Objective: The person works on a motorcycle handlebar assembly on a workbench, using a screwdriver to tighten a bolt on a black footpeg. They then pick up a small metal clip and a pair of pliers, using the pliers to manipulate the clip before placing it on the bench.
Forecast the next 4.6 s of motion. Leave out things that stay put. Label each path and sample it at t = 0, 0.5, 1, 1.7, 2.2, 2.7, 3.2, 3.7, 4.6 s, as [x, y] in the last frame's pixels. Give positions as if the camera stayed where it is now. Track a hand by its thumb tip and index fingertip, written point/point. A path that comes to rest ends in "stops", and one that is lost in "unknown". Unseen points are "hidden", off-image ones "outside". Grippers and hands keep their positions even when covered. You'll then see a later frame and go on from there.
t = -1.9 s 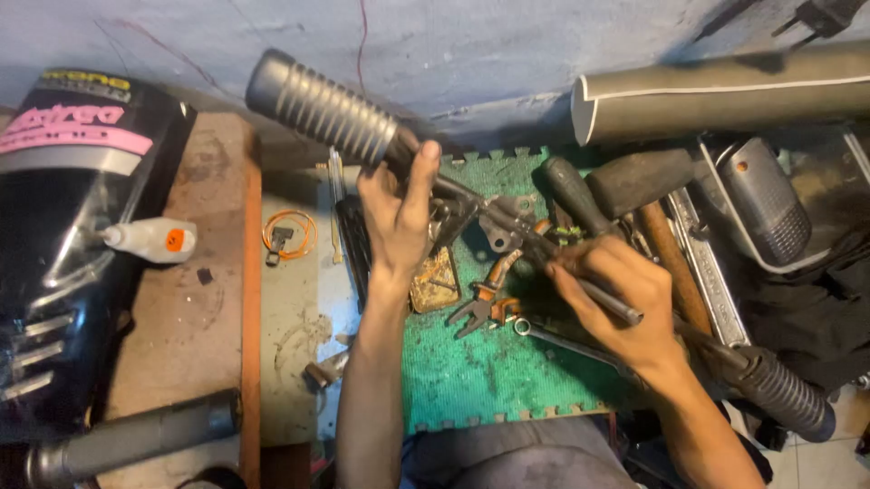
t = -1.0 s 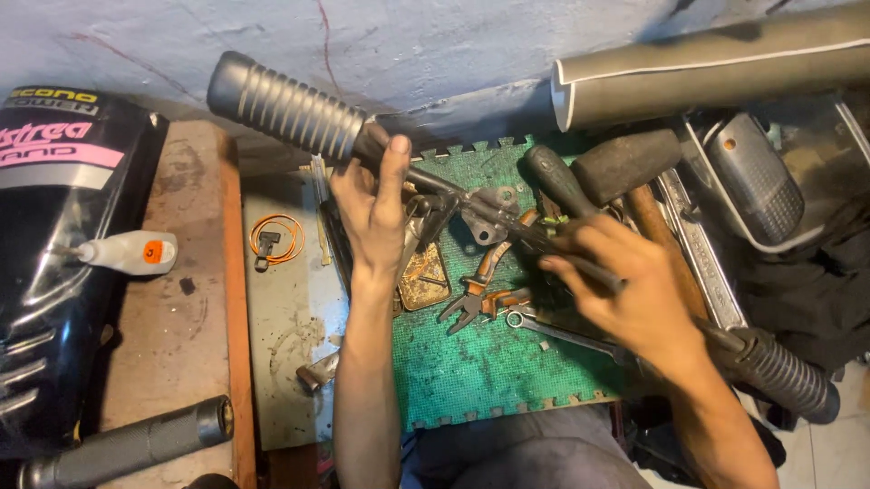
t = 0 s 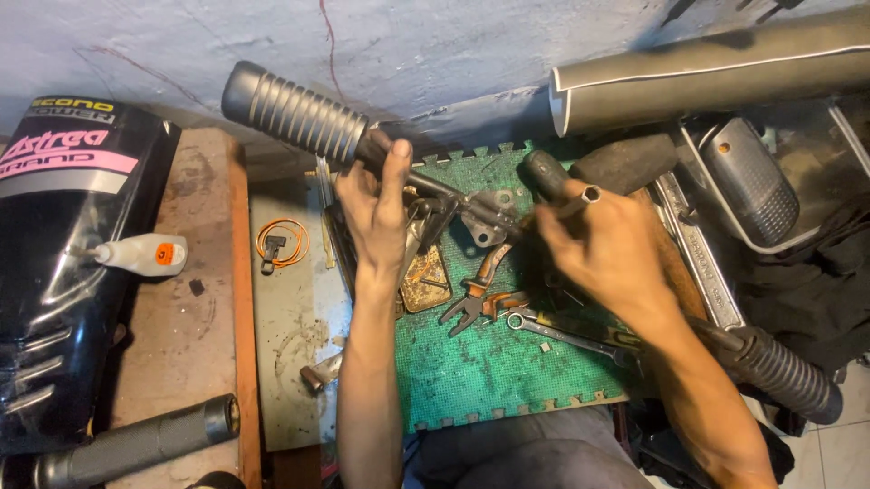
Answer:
black footpeg bar with ribbed rubber ends: [523, 232] [529, 231] [538, 232] [534, 226] [536, 235] [539, 230] [529, 227] [543, 241] [547, 245]
tubular steel hand tool: [564, 211] [587, 218] [590, 219] [559, 221] [577, 200] [557, 230] [532, 190] [606, 206] hidden
right hand: [543, 210]/[551, 206] [554, 212]/[561, 217] [564, 214]/[576, 222] [528, 206]/[544, 217] [549, 202]/[566, 206] [535, 209]/[540, 191] [529, 211]/[533, 182] [620, 241]/[630, 172] outside

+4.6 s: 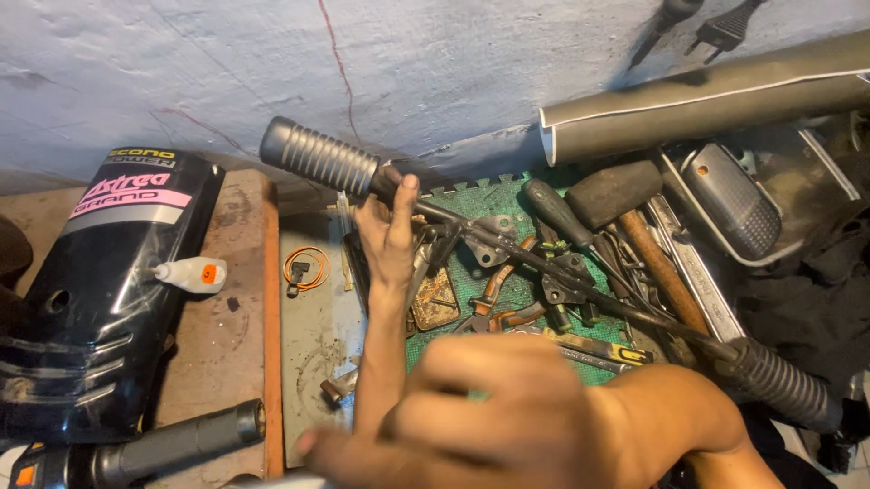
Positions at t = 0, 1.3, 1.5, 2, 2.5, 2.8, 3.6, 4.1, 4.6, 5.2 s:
black footpeg bar with ribbed rubber ends: [533, 261] [496, 247] [521, 249] [519, 248] [510, 248] [512, 249] [517, 256] [532, 254] [523, 253] [520, 249]
tubular steel hand tool: hidden [467, 198] [480, 254] [543, 220] [534, 245] [526, 231] [616, 264] [651, 310] [639, 313] [597, 283]
right hand: [375, 488]/[323, 446] [512, 227]/[518, 172] [496, 276]/[496, 246] [518, 222]/[526, 210] [515, 243]/[523, 235] [497, 228]/[506, 222] [590, 260]/[598, 252] [632, 300]/[643, 300] [607, 300]/[620, 298] [560, 270]/[569, 266]

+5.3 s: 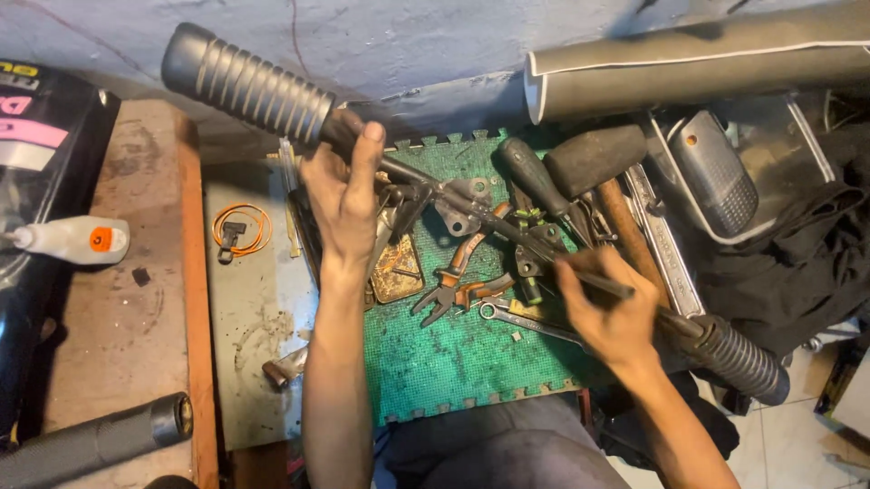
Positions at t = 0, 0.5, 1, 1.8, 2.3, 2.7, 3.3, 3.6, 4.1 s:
tubular steel hand tool: [593, 280] [606, 284] [588, 280] [636, 299] [635, 294] [626, 288] [584, 275] [608, 302] [455, 329]
left hand: [374, 133]/[373, 142] [374, 131]/[374, 138] [378, 138]/[376, 146] [376, 137]/[371, 141] [379, 136]/[365, 136] [377, 140]/[368, 141] [366, 140]/[377, 145] [331, 141]/[365, 142] [343, 136]/[365, 143]
right hand: [561, 268]/[569, 262] [576, 274]/[586, 268] [556, 266]/[563, 261] [606, 290]/[609, 282] [598, 279]/[604, 269] [587, 279]/[594, 265] [559, 261]/[567, 253] [569, 302]/[585, 305] [517, 340]/[514, 316]

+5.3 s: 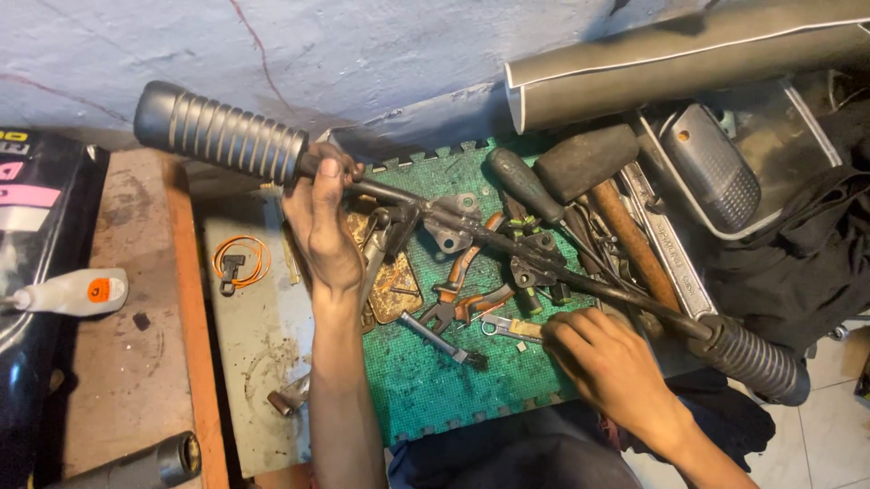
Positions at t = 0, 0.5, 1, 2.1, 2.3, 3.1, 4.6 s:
small metal clip: [521, 346] [521, 346] [521, 346] [537, 264] [523, 260] [532, 259] [479, 258]
yellow utility knife: [533, 330] [531, 359] [550, 321] [519, 336] stops
right hand: [549, 351]/[552, 326] [555, 381]/[540, 356] [567, 362]/[553, 336] [546, 275]/[546, 255] [527, 267]/[534, 249] [538, 270]/[546, 250] [488, 271]/[487, 252]

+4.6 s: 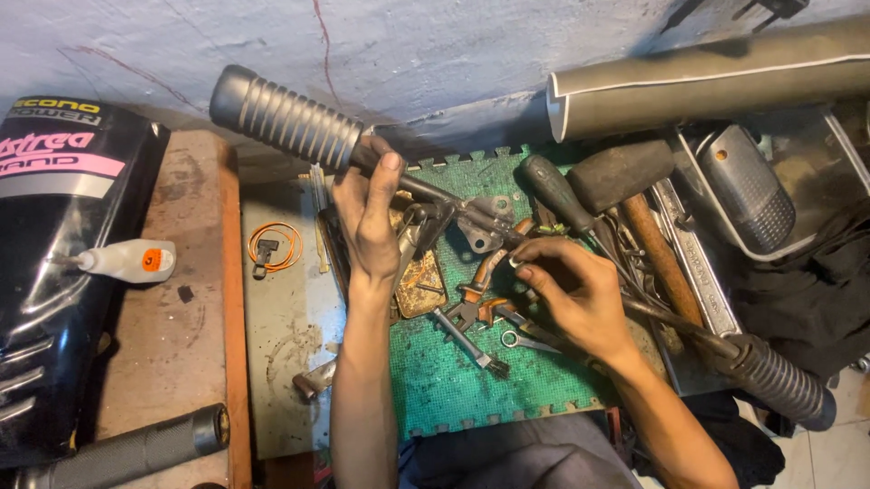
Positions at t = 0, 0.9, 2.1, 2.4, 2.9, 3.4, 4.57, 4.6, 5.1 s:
small metal clip: [514, 262] [517, 265] [515, 259] [513, 256] [506, 258] [506, 255] [517, 258] [517, 258] [545, 244]
right hand: [522, 275]/[523, 256] [523, 272]/[531, 265] [526, 269]/[524, 257] [519, 266]/[518, 254] [513, 267]/[510, 255] [512, 268]/[510, 254] [519, 267]/[521, 254] [518, 268]/[521, 252] [548, 258]/[553, 233]

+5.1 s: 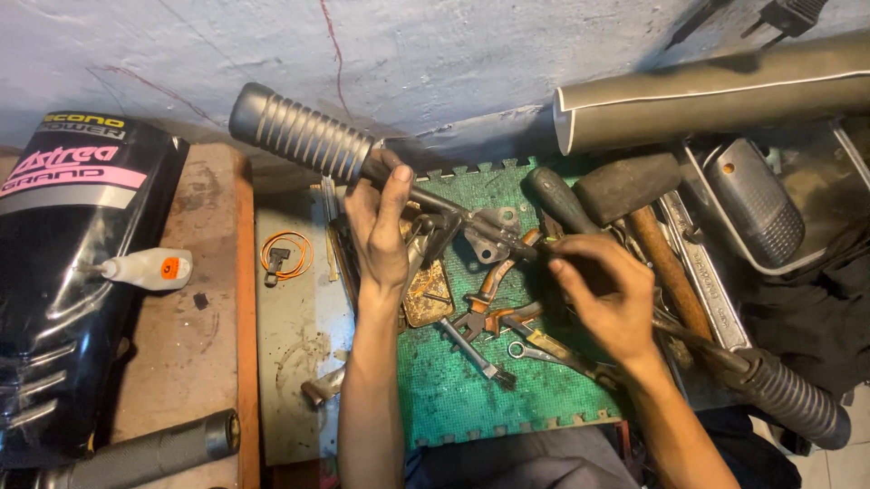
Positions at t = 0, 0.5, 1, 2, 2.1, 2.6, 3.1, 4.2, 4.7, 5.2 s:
small metal clip: [551, 255] [541, 253] [531, 270] [523, 274] [523, 273] [526, 268] [527, 265] [534, 265] [536, 266] [532, 254]
right hand: [553, 268]/[558, 245] [549, 261]/[552, 243] [540, 277]/[544, 267] [534, 287]/[529, 277] [532, 287]/[528, 277] [534, 282]/[532, 268] [537, 277]/[533, 266] [544, 276]/[544, 258] [547, 276]/[554, 270] [538, 265]/[541, 248]

